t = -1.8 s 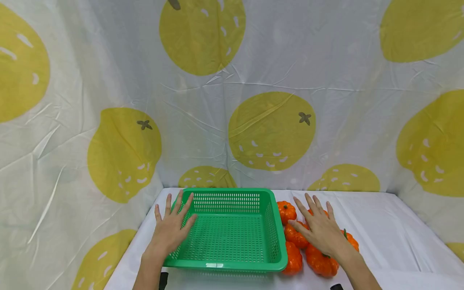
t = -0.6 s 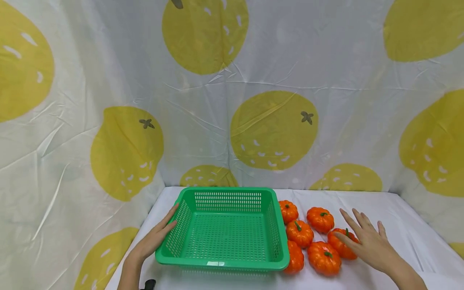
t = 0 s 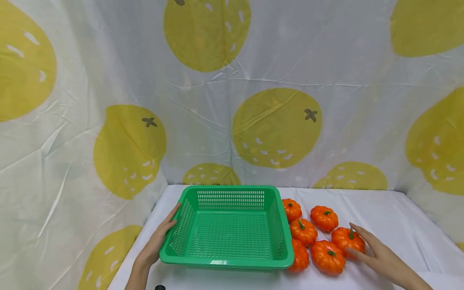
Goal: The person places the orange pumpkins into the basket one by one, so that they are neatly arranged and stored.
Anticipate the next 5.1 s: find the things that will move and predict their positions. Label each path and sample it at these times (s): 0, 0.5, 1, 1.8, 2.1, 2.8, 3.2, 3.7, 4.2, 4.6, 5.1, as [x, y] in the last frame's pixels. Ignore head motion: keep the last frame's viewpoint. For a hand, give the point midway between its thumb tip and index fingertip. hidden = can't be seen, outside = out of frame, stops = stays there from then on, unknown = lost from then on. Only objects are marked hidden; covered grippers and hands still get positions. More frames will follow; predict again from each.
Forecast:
orange pumpkin: [348, 242] [348, 239] [316, 210] [242, 194] [228, 193] [206, 209] [205, 217] [207, 218] [203, 217] stops
right hand: [356, 238] [354, 235] [322, 206] [247, 190] [233, 190] [209, 206] [207, 215] [210, 216] [207, 214] [207, 211] [234, 196]

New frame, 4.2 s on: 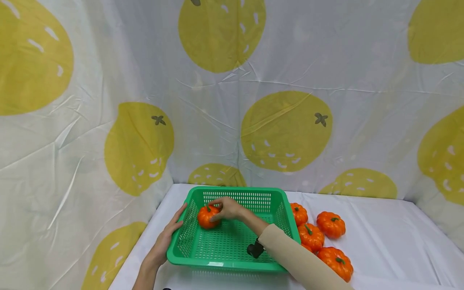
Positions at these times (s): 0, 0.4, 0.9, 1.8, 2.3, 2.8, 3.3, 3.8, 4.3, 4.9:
orange pumpkin: [331, 225] [331, 225] [331, 225] [331, 225] [331, 225] [331, 224] [338, 227] [338, 228] [341, 222] [305, 193]
right hand: [213, 215] [213, 211] [241, 198] [329, 199] [339, 219] [335, 221] [340, 224] [342, 224] [345, 218] [309, 189]

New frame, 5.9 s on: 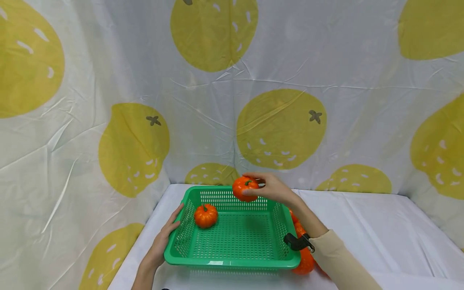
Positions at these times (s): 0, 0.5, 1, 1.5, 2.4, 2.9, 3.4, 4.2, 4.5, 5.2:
orange pumpkin: [245, 188] [233, 194] [229, 199] [230, 206] [234, 218] [234, 218] [233, 217] [230, 215] stops
right hand: [248, 184] [235, 190] [231, 195] [232, 203] [234, 216] [237, 217] [237, 215] [233, 213] [233, 210] [260, 187]

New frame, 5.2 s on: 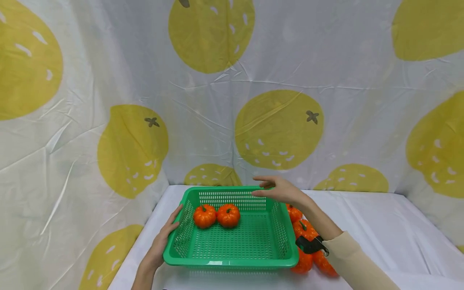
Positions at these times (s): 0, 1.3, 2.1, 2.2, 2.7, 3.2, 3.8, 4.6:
orange pumpkin: [326, 263] [326, 263] [329, 259] [329, 259] [334, 258] [334, 257] [338, 254] [339, 255]
right hand: [258, 186] [339, 237] [338, 255] [338, 255] [342, 255] [343, 254] [348, 252] [346, 251]

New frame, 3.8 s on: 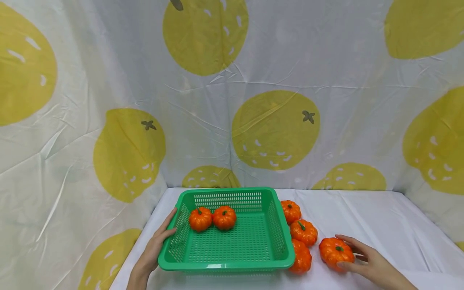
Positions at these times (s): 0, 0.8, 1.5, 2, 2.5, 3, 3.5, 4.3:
orange pumpkin: [336, 253] [336, 252] [340, 246] [343, 244] [316, 216] [283, 204] [259, 205] [248, 212]
right hand: [345, 251] [343, 250] [348, 244] [351, 242] [325, 214] [292, 202] [266, 203] [254, 210]

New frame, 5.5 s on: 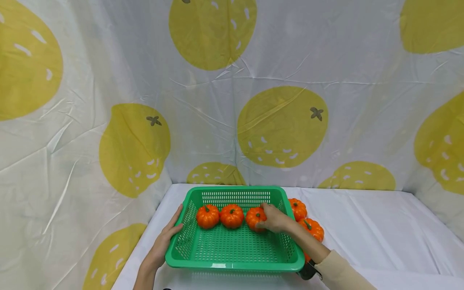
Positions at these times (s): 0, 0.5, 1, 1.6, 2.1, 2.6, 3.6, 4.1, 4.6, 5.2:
orange pumpkin: [311, 230] [311, 230] [311, 230] [311, 230] [311, 230] [310, 231] [316, 232] [325, 234] [319, 219] [290, 201]
right hand: [263, 218] [262, 215] [263, 210] [287, 201] [319, 220] [315, 228] [321, 231] [328, 231] [322, 215] [296, 196]

